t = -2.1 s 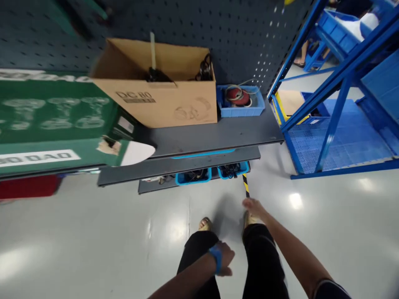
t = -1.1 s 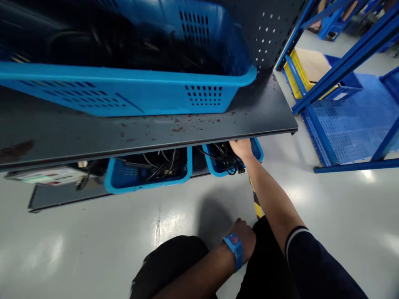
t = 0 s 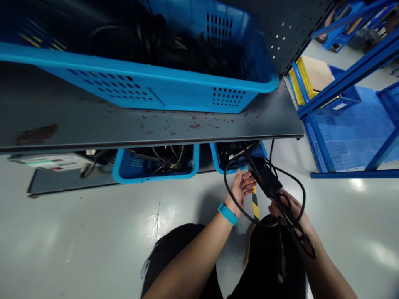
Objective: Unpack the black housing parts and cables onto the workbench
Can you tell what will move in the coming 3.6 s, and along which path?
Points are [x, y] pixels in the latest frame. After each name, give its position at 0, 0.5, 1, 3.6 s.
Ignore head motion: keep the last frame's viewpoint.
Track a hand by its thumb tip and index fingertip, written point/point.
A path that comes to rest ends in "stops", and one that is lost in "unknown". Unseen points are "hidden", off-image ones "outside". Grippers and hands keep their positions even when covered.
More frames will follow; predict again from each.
black electric screwdriver with power adapter and cables: [269, 184] [259, 201] [257, 204] hidden
left hand: [240, 168]/[252, 176] [255, 182]/[269, 176] [262, 197]/[265, 204] unknown
right hand: [280, 195]/[276, 194] [267, 225]/[261, 209] [261, 229]/[257, 212] unknown

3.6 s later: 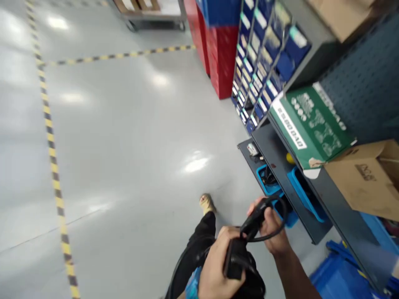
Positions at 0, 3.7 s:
black electric screwdriver with power adapter and cables: [246, 241] [215, 87]
right hand: [267, 208]/[257, 204] [228, 93]/[228, 96]

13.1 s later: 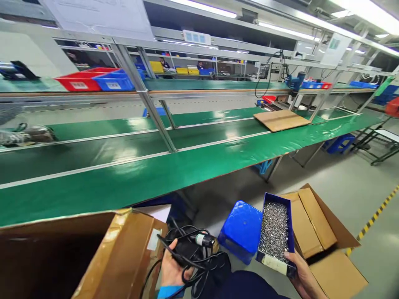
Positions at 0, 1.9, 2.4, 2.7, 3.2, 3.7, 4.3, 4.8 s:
black electric screwdriver with power adapter and cables: [190, 253] [216, 145] [213, 143] [211, 133] [224, 132] [228, 131] [235, 128] [233, 138]
blue drawer of screws: [275, 233] [191, 156] stops
left hand: [182, 239]/[186, 243] [218, 138]/[215, 141] [216, 128]/[211, 129] [198, 120]/[194, 122] [225, 117]/[226, 122] [227, 140]/[227, 134] [225, 142]/[225, 136] [219, 147]/[220, 145]
right hand: [284, 251]/[279, 238] [244, 163]/[245, 167] [218, 154]/[217, 151] [234, 139]/[232, 143] [228, 137]/[228, 141] [230, 130]/[230, 128] [243, 117]/[236, 117] [241, 125]/[234, 126]

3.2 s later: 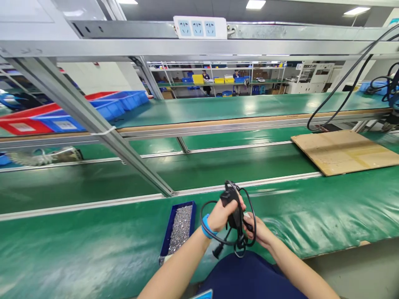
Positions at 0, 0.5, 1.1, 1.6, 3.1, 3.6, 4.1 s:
black electric screwdriver with power adapter and cables: [236, 216] [246, 207] [260, 208] [255, 215] [260, 211] [283, 213] [245, 209]
left hand: [238, 202]/[241, 201] [239, 240]/[240, 224] [234, 237]/[237, 218] [225, 233]/[230, 221] unknown
right hand: [243, 217]/[244, 220] [249, 205]/[251, 196] [281, 186]/[266, 183] [274, 189]/[259, 188] [260, 205]/[264, 198] [303, 216]/[299, 212] unknown

